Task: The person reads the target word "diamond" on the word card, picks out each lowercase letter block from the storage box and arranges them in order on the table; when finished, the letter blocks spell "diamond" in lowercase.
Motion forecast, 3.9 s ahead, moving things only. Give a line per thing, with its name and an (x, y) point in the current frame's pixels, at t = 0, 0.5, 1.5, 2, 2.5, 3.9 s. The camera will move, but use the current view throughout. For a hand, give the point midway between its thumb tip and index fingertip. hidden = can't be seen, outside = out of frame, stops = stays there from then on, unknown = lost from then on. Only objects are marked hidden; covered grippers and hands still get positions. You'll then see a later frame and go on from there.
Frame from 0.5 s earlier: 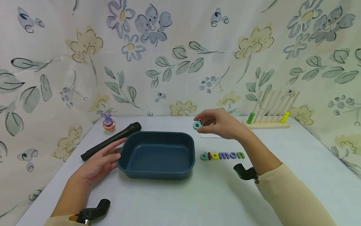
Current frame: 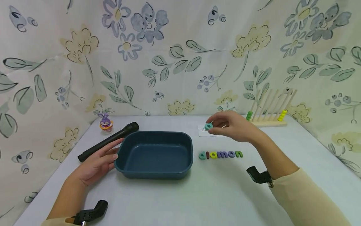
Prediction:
teal letter d block: (209, 126) (223, 132) (244, 140) (249, 149) (248, 152) (246, 153)
right hand: (208, 129) (222, 135) (244, 142) (249, 151) (249, 154) (247, 153)

